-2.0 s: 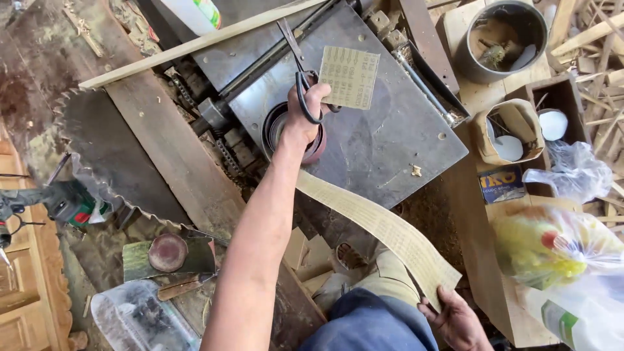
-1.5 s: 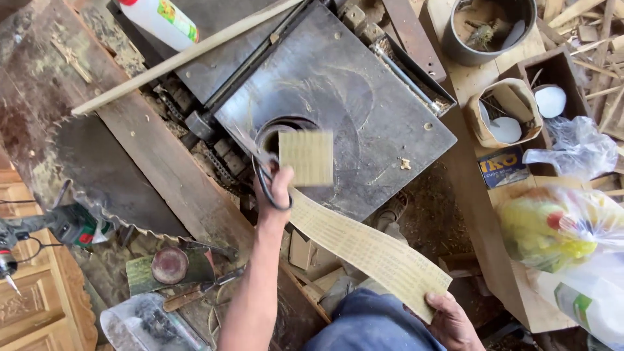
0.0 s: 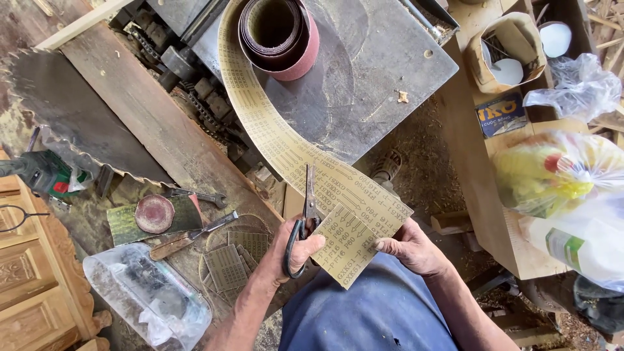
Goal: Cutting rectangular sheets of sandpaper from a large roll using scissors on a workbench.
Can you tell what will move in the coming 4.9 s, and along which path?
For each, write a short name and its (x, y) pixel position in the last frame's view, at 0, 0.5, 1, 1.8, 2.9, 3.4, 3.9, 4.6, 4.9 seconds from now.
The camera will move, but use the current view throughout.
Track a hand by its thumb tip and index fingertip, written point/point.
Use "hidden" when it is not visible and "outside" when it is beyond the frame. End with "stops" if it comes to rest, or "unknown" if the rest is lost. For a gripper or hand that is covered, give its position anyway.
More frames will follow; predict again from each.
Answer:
black-handled scissors: (307, 216) (301, 242) (326, 238) (329, 235) (328, 231) (330, 230) (329, 225) (337, 226) (339, 225)
sandpaper template sheet: (346, 246) (364, 230) (359, 231) (358, 232) (356, 234) (356, 230) (355, 228) (359, 233) (359, 234)
left hand: (324, 239)/(313, 237) (301, 253)/(295, 250) (330, 254)/(315, 243) (329, 250)/(317, 238) (324, 236)/(314, 235) (331, 237)/(319, 228) (334, 229)/(317, 224) (346, 230)/(320, 231) (347, 231)/(321, 229)
right hand: (368, 240)/(365, 215) (387, 221)/(385, 203) (387, 225)/(382, 219) (385, 225)/(379, 205) (384, 223)/(380, 219) stops

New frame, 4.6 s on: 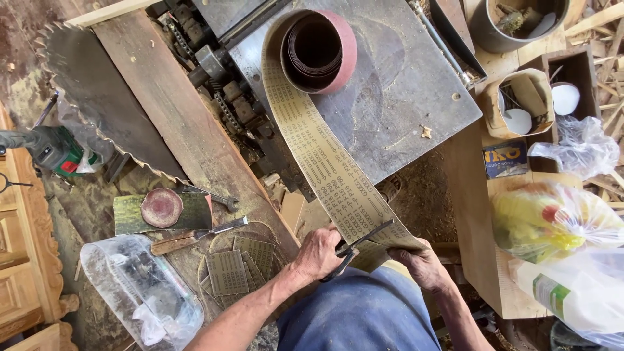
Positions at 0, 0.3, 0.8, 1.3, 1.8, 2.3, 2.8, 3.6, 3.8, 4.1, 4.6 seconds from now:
black-handled scissors: (351, 248) (351, 247) (363, 247) (344, 241) outside (262, 223) (319, 191) (311, 201) (305, 217) (307, 227) (326, 226)
sandpaper template sheet: (370, 257) (369, 258) (371, 261) (370, 247) (138, 303) (303, 223) (349, 213) (351, 217) (351, 216) (352, 215) (353, 224)
rectangular sandpaper piece: hidden hidden hidden (406, 229) (218, 279) stops
left hand: (359, 253)/(333, 251) (359, 254)/(333, 248) (371, 250)/(358, 224) (352, 248)/(343, 243) (125, 327)/(127, 310) (280, 233)/(278, 227) (336, 209)/(323, 210) (319, 216)/(311, 216) (308, 232)/(300, 230) (302, 245)/(296, 238) (319, 238)/(312, 229)
right hand: (392, 251)/(385, 250) (394, 250)/(388, 250) (393, 254)/(384, 249) (400, 244)/(394, 222) (255, 267)/(253, 252) (407, 179)/(374, 187) (382, 213)/(382, 189) (376, 216)/(386, 198) stops

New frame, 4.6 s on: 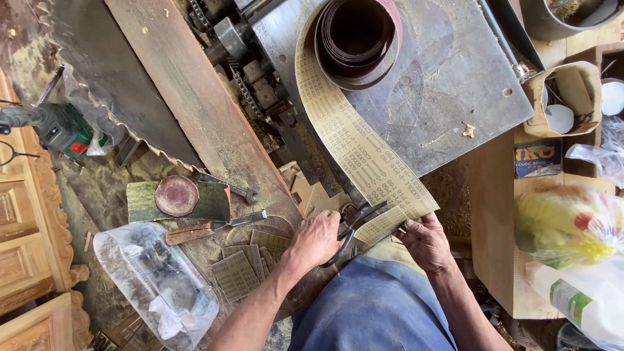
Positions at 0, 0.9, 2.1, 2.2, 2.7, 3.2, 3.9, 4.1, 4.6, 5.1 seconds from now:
black-handled scissors: (351, 226) (350, 224) (356, 224) (356, 224) (358, 226) (363, 227) (359, 225) (342, 244) (126, 348) (328, 188)
red sandpaper roll: (356, 37) (357, 39) (356, 42) (357, 42) (357, 42) (356, 42) (364, 35) (364, 35) (364, 35) (374, 32)
sandpaper template sheet: (379, 226) (383, 234) (380, 243) (381, 243) (377, 248) (380, 241) (380, 250) (369, 245) (188, 304) (372, 204)
rectangular sandpaper piece: hidden hidden hidden hidden hidden hidden (410, 230) (397, 223) (275, 251) (249, 271)
left hand: (343, 239)/(335, 228) (346, 237)/(335, 228) (350, 236)/(345, 225) (351, 237)/(346, 226) (357, 237)/(344, 229) (361, 238)/(346, 233) (362, 246)/(346, 240) (358, 252)/(347, 249) (173, 325)/(164, 314) (346, 204)/(337, 196)
right hand: (407, 222)/(413, 204) (408, 224)/(414, 205) (405, 229)/(407, 213) (406, 229)/(408, 213) (403, 235)/(405, 220) (406, 234)/(409, 222) (408, 243)/(412, 234) (403, 242)/(399, 227) (298, 249)/(292, 240) (427, 161)/(409, 164)

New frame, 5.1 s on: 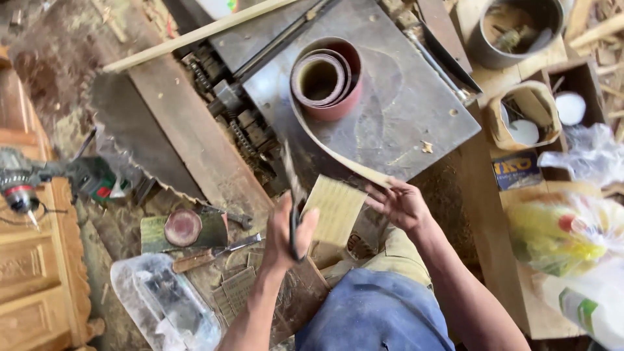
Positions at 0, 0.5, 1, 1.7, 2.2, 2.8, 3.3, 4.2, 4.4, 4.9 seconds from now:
black-handled scissors: (295, 200) (329, 204) (330, 205) (332, 213) (314, 247) (338, 244) (339, 242) (340, 248) (341, 246) (340, 239)
red sandpaper roll: (326, 80) (331, 93) (328, 94) (326, 92) (318, 97) (316, 96) (316, 97) (313, 101) stops
sandpaper template sheet: (333, 211) (357, 232) (356, 233) (356, 239) (363, 235) (362, 235) (362, 237) stops
left hand: (310, 212)/(305, 207) (343, 226)/(330, 226) (346, 227)/(336, 227) (346, 230)/(337, 230) (312, 264)/(305, 259) (331, 260)/(325, 253) (335, 254)/(328, 247) (334, 260)/(327, 253) (335, 258)/(328, 251) (343, 250)/(331, 244)
right hand: (391, 177)/(377, 181) (384, 226)/(386, 201) (385, 230)/(384, 208) (375, 229)/(381, 211) (383, 228)/(393, 213) (382, 226)/(391, 209) (384, 226)/(391, 207) (381, 230)/(385, 210) (381, 231)/(386, 210) (378, 234)/(379, 219)

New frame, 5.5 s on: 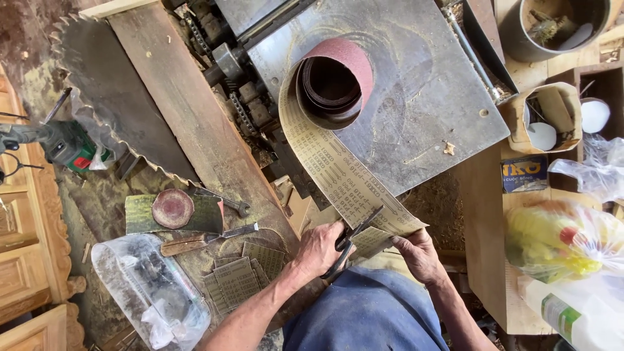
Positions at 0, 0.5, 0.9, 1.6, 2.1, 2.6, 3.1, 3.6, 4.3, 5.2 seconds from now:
black-handled scissors: (351, 238) (355, 235) (362, 233) (342, 250) (247, 313) (314, 192) (78, 345) (262, 228) (376, 72) (362, 236)
red sandpaper roll: (333, 83) (333, 84) (331, 84) (339, 83) (339, 83) (339, 83) (339, 83) (345, 83) (337, 67) (358, 79)
sandpaper template sheet: (371, 242) (374, 242) (377, 244) (361, 260) (266, 311) (325, 201) (132, 297) (301, 224) (419, 93) (380, 271)
rectangular sandpaper piece: hidden hidden hidden (391, 234) (396, 238) (523, 250) (226, 288) stops
left hand: (353, 250)/(339, 242) (355, 245)/(340, 238) (369, 245)/(341, 245) (338, 252)/(341, 262) (249, 316)/(251, 318) (312, 210)/(301, 211) (136, 317)/(105, 312) (283, 241)/(273, 236) (396, 106)/(385, 111) (365, 262)/(356, 256)
right hand: (390, 238)/(392, 224) (392, 240)/(394, 226) (396, 242)/(397, 231) (393, 251)/(387, 234) (403, 242)/(398, 234) (533, 264)/(523, 251) (265, 277)/(266, 269) (340, 198)/(336, 198) (426, 269)/(425, 251) (423, 271)/(421, 249)

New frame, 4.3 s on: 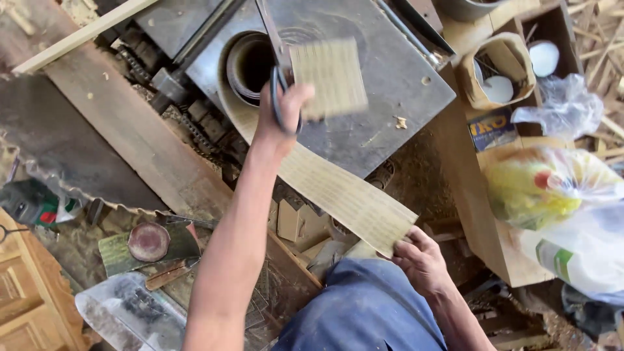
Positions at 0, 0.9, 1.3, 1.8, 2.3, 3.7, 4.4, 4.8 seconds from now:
black-handled scissors: (281, 68) (326, 227) (324, 227) (326, 226) (329, 229) (324, 251) stops
red sandpaper roll: (255, 70) (269, 78) (265, 79) (264, 81) (261, 74) (250, 76) stops
sandpaper template sheet: (329, 78) (349, 257) (349, 255) (352, 256) (356, 252) (351, 248) (349, 250) (349, 253)
left hand: (311, 96)/(301, 103) (334, 251)/(323, 248) (336, 250)/(325, 246) (337, 251)/(324, 247) (332, 254)/(321, 250) (322, 266)/(313, 253) (328, 272)/(309, 266) (332, 265)/(311, 254)
right hand: (396, 244)/(395, 227) (389, 247)/(383, 226) (385, 249)/(383, 226) (386, 249)/(379, 216) (381, 240)/(386, 227) (378, 238)/(383, 219) (377, 244)/(372, 230) (376, 244)/(371, 233)

